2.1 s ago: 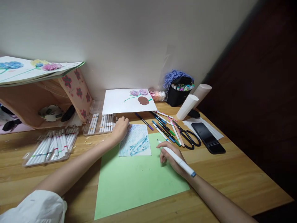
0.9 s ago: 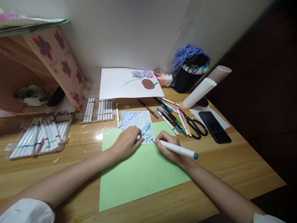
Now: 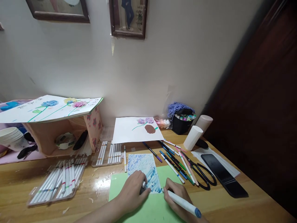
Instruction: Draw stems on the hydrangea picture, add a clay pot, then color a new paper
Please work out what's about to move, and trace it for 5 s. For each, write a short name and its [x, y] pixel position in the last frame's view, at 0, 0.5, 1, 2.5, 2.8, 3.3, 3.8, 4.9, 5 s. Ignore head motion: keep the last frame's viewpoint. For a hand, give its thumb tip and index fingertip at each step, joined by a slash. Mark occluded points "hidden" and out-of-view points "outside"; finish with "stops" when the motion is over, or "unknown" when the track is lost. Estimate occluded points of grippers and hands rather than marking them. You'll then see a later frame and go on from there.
white marker with blue end: [182, 202] [176, 199] [177, 198] [177, 203] [172, 202] [168, 207] [172, 192] [188, 203] [196, 199]
white tissue square with blue marks: [143, 170] [143, 170] [143, 170] [143, 170] [143, 170] [143, 170] [143, 170] [156, 189] [160, 192]
small white marker cap: [144, 185] [144, 184] [144, 184] [145, 182] [145, 181] [144, 181] hidden [141, 177] [140, 173]
left hand: [148, 190]/[147, 186] [148, 188]/[147, 185] [149, 188]/[147, 185] [145, 182]/[147, 183] [145, 182]/[147, 184] [143, 183]/[146, 184] [151, 193]/[149, 188] [153, 181]/[149, 188] [147, 172]/[148, 183]
right hand: [164, 189]/[167, 195] [159, 190]/[163, 195] [159, 189]/[163, 194] [154, 193]/[158, 197] [153, 190]/[158, 196] [148, 194]/[153, 199] [155, 183]/[159, 188] [167, 183]/[171, 183] [170, 178]/[175, 177]

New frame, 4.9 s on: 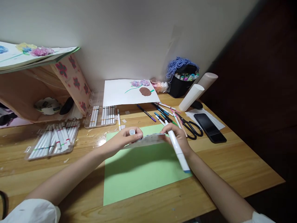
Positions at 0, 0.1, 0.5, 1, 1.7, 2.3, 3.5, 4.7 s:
white marker with blue end: [177, 147] [185, 144] [164, 135] [150, 131] [150, 137] [153, 134] [158, 132] [164, 129]
white tissue square with blue marks: [147, 140] [151, 142] [155, 148] [155, 151] stops
small white marker cap: [132, 132] [131, 128] hidden hidden hidden hidden hidden [144, 160]
left hand: [144, 133]/[140, 140] [138, 126]/[139, 136] [139, 141]/[140, 142] [138, 154]/[141, 144] [138, 154]/[139, 144] [138, 154]/[140, 146] [136, 152]/[140, 148] [142, 153]/[148, 146]
right hand: [158, 135]/[162, 135] [162, 130]/[166, 130] [157, 128]/[160, 125] [136, 132]/[138, 136] [136, 137]/[136, 138] [139, 134]/[139, 136] [144, 130]/[144, 128] [151, 131]/[150, 129]

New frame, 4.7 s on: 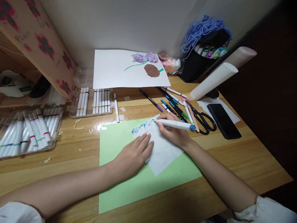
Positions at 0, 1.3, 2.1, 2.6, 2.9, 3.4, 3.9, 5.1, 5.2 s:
white marker with blue end: [175, 124] [183, 122] [184, 126] [185, 136] [187, 132] [190, 133] [184, 125] [170, 122] [166, 122]
right hand: [158, 125]/[156, 123] [166, 121]/[164, 117] [167, 126]/[165, 125] [171, 128]/[168, 128] [173, 129]/[170, 128] [174, 129]/[172, 128] [168, 123]/[171, 123] [165, 126]/[167, 118] [165, 126]/[166, 120]

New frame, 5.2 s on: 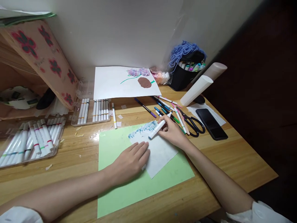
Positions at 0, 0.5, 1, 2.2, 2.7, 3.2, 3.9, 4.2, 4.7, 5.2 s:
white marker with blue end: [159, 127] [165, 124] [150, 128] [154, 129] [159, 127] [158, 130] [155, 133] [163, 136] [159, 136] [160, 130]
white tissue square with blue marks: [155, 148] [151, 143] stops
small white marker cap: [144, 167] [141, 157] hidden hidden hidden hidden hidden hidden hidden hidden
left hand: [143, 157]/[149, 151] [135, 150]/[141, 142] [136, 150]/[140, 143] [137, 150]/[141, 143] [136, 150]/[140, 143] [137, 150]/[140, 147] [137, 152]/[139, 148] [140, 157]/[144, 150] stops
right hand: [158, 131]/[159, 125] [150, 123]/[145, 123] [138, 130]/[136, 131] [141, 129]/[139, 129] [145, 126]/[144, 128] [143, 131]/[141, 132] [141, 133]/[139, 133] [147, 135]/[145, 134] [144, 135]/[142, 135] [148, 129]/[146, 129]

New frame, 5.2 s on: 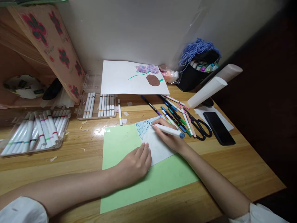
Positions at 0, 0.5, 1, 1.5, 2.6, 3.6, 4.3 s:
white marker with blue end: [168, 130] [171, 131] [175, 131] [179, 133] [187, 134] [190, 135] [176, 127]
right hand: [155, 128]/[153, 128] [158, 129]/[155, 128] [160, 129]/[158, 129] [163, 130]/[161, 130] [170, 133]/[168, 133] [173, 130]/[173, 131] [169, 125]/[173, 123]

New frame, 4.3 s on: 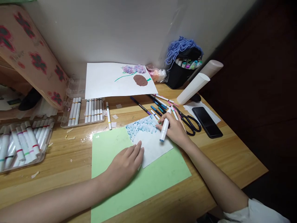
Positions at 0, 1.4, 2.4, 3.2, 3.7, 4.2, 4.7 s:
white marker with blue end: [165, 126] [158, 135] [161, 138] [167, 143] [168, 143] [168, 142] [169, 136]
white tissue square with blue marks: [148, 140] [146, 134] stops
left hand: [135, 158]/[143, 150] [138, 159]/[143, 152] [130, 146]/[137, 137] [130, 146]/[137, 137] [130, 146]/[136, 137] [144, 176]/[148, 171] [141, 163]/[148, 154]
right hand: [158, 125]/[162, 122] [142, 136]/[139, 134] [147, 144]/[142, 143] [153, 153]/[149, 154] [155, 157]/[152, 157] [153, 152]/[150, 150] [151, 139]/[149, 138]

